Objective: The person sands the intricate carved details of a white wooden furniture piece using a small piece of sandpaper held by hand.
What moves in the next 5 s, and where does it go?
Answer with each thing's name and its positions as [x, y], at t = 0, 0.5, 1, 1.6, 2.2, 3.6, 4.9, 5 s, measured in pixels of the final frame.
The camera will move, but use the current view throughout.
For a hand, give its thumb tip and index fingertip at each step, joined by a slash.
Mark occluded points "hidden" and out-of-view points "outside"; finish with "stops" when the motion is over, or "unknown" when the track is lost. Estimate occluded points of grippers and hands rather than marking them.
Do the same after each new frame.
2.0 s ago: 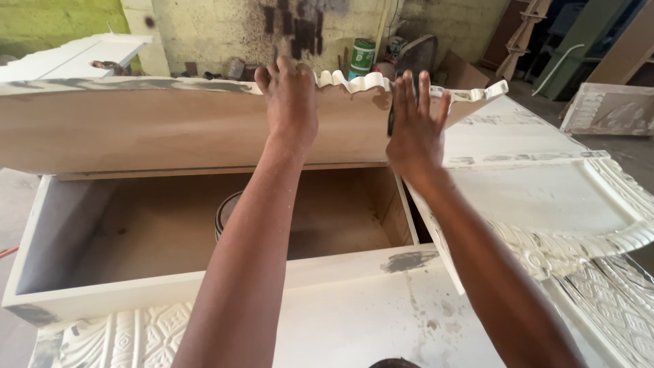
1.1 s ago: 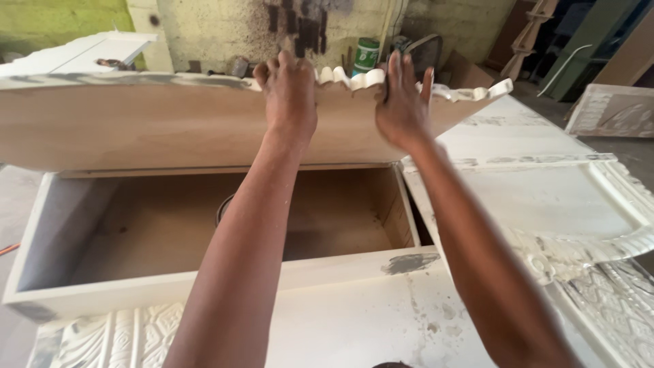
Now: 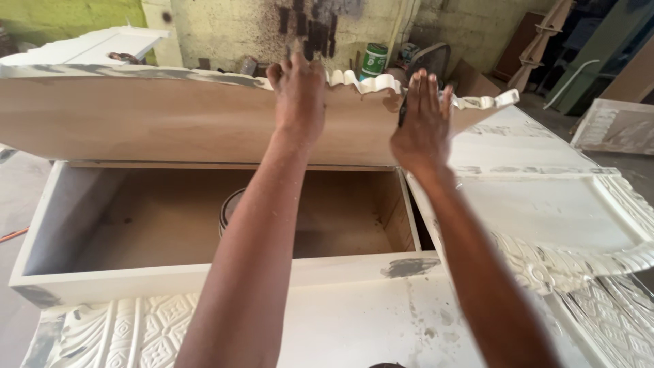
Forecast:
small dark piece of sandpaper: [406, 103] [400, 106] [404, 96] [415, 94] [417, 98] hidden [415, 95] [418, 98]
wooden lid panel with carved white edge: [245, 119] [245, 114] [249, 119] [257, 119] [250, 118] [257, 120] [255, 125] [259, 127]
left hand: [301, 93]/[315, 78] [307, 96]/[317, 74] [311, 95]/[315, 71] [317, 101]/[318, 74] [313, 99]/[315, 75] [330, 101]/[330, 86] [330, 107]/[335, 97] [331, 110]/[341, 98]
right hand: [411, 125]/[419, 69] [390, 136]/[411, 81] [399, 109]/[410, 65] [422, 115]/[428, 58] [422, 115]/[426, 64] [410, 312]/[394, 308] [421, 129]/[432, 82] [408, 111]/[422, 75]

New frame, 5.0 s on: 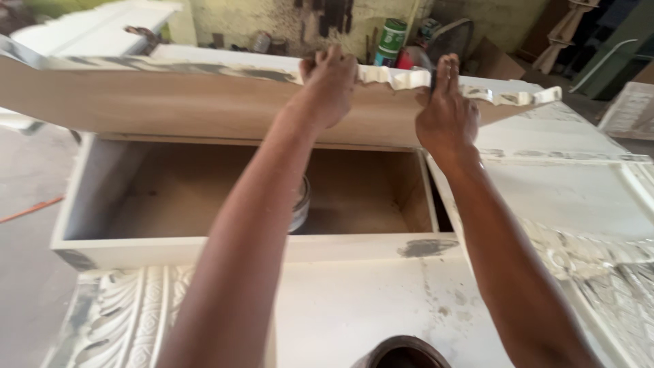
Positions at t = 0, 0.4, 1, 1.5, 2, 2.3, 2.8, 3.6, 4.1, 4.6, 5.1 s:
small dark piece of sandpaper: [434, 81] [431, 80] [426, 79] [421, 103] [398, 89] [412, 111] [391, 57] [408, 42] [407, 42] [372, 78] [394, 29]
wooden lid panel with carved white edge: [266, 106] [262, 106] [251, 110] [249, 110] [256, 114] [256, 111] [265, 104] [252, 103] [249, 103] [258, 105] [248, 98]
left hand: [342, 91]/[353, 77] [343, 94]/[350, 75] [341, 95]/[348, 71] [336, 95]/[344, 71] [338, 100]/[347, 70] [339, 96]/[349, 68] [348, 97]/[360, 57] [348, 86]/[353, 58] [350, 75]/[359, 55] [353, 84]/[357, 57] [330, 73]/[351, 29]
right hand: [423, 94]/[440, 56] [434, 97]/[444, 37] [445, 101]/[417, 65] [436, 136]/[407, 94] [422, 110]/[391, 62] [429, 141]/[406, 91] [383, 82]/[404, 33] [417, 79]/[394, 38] [411, 86]/[393, 39] [373, 94]/[374, 47] [397, 75]/[376, 26]

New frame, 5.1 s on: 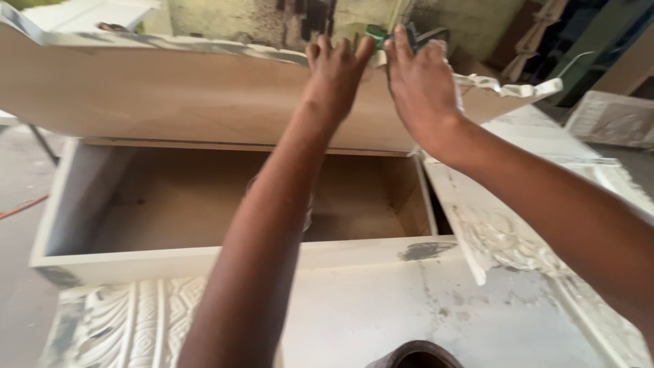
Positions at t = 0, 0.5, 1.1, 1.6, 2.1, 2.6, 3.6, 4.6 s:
small dark piece of sandpaper: [409, 43] [428, 48] [386, 66] [381, 83] [393, 61] [374, 77] [334, 65] [314, 77]
wooden lid panel with carved white edge: [260, 100] [256, 96] [272, 103] [268, 104] [277, 107] [274, 104] [265, 100] [249, 102]
left hand: [341, 80]/[366, 39] [346, 76]/[344, 34] [349, 93]/[345, 46] [334, 91]/[339, 52] [340, 84]/[343, 47] [331, 92]/[338, 56] [211, 73]/[213, 23] [216, 75]/[208, 23]
right hand: [409, 86]/[392, 38] [425, 60]/[413, 36] [381, 81]/[394, 48] [398, 84]/[373, 51] [407, 102]/[387, 62] [367, 101]/[384, 54] [344, 112]/[350, 48] [319, 100]/[329, 51]

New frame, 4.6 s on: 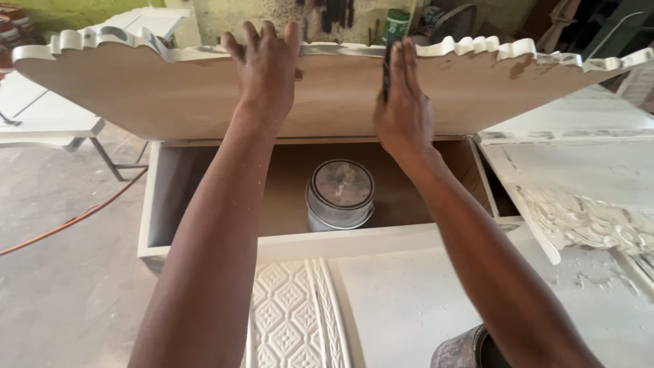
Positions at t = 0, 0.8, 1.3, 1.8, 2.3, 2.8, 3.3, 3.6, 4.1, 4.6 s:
small dark piece of sandpaper: [387, 70] [332, 79] [368, 138] [401, 192] [432, 241] [402, 58] [380, 67] [361, 74] [344, 77] [361, 73]
wooden lid panel with carved white edge: [321, 96] [318, 103] [331, 105] [318, 104] [304, 103] [310, 98] [326, 109] [321, 114] [330, 107] [330, 108]
left hand: [292, 73]/[288, 25] [284, 72]/[280, 45] [287, 78]/[278, 79] unknown
right hand: [390, 91]/[404, 44] [359, 117]/[356, 77] [528, 324]/[519, 306] outside [447, 258]/[449, 229] [398, 103]/[400, 55] [393, 95]/[363, 68] [357, 86]/[331, 65] [339, 106]/[316, 68] [378, 114]/[371, 66]

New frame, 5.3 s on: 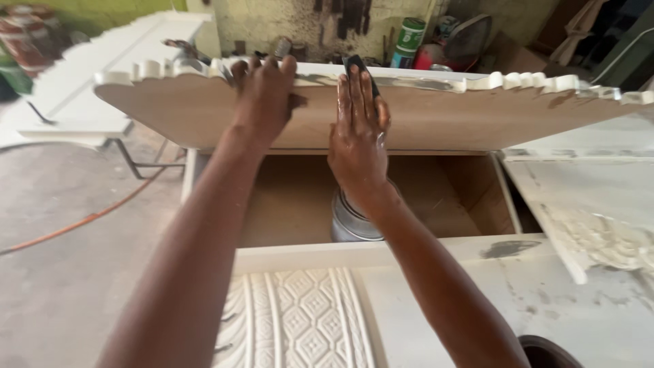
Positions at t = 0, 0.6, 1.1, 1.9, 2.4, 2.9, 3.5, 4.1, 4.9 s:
small dark piece of sandpaper: [360, 76] [448, 75] [449, 77] [447, 71] [447, 67] [437, 71] [354, 75] [390, 77] hidden
left hand: [306, 102]/[290, 74] [301, 103]/[286, 77] [302, 101]/[288, 72] [300, 101]/[286, 66] [303, 101]/[290, 68] [304, 105]/[291, 78] [306, 107]/[292, 81] [297, 107]/[291, 79] [291, 108]/[286, 73]
right hand: [358, 124]/[363, 79] [395, 116]/[428, 72] [396, 117]/[432, 77] [434, 114]/[431, 69] [427, 109]/[425, 64] [423, 119]/[425, 71] [385, 128]/[372, 83] [413, 125]/[385, 75] [371, 118]/[365, 71]

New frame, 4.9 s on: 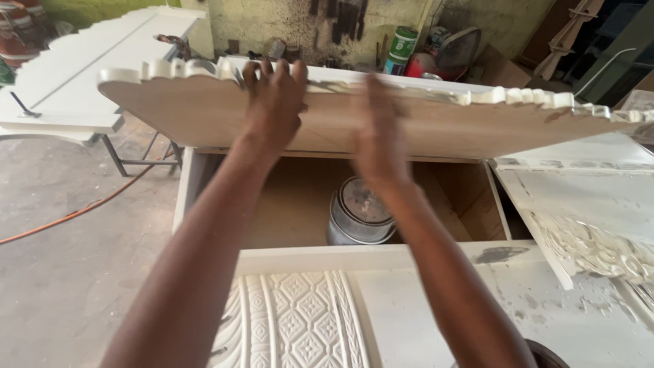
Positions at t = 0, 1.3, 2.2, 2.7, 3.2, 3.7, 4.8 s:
small dark piece of sandpaper: hidden [355, 51] [351, 63] [420, 73] [402, 73] [407, 84] [392, 87]
left hand: [299, 108]/[296, 73] [302, 95]/[302, 58] [221, 84]/[207, 51] [228, 82]/[218, 53] [228, 82]/[217, 44] [226, 80]/[219, 46] [233, 82]/[223, 48]
right hand: [381, 122]/[380, 74] [364, 95]/[358, 54] [353, 105]/[347, 59] [396, 118]/[405, 69] [404, 120]/[394, 73] [431, 110]/[401, 88] [378, 90]/[357, 83]

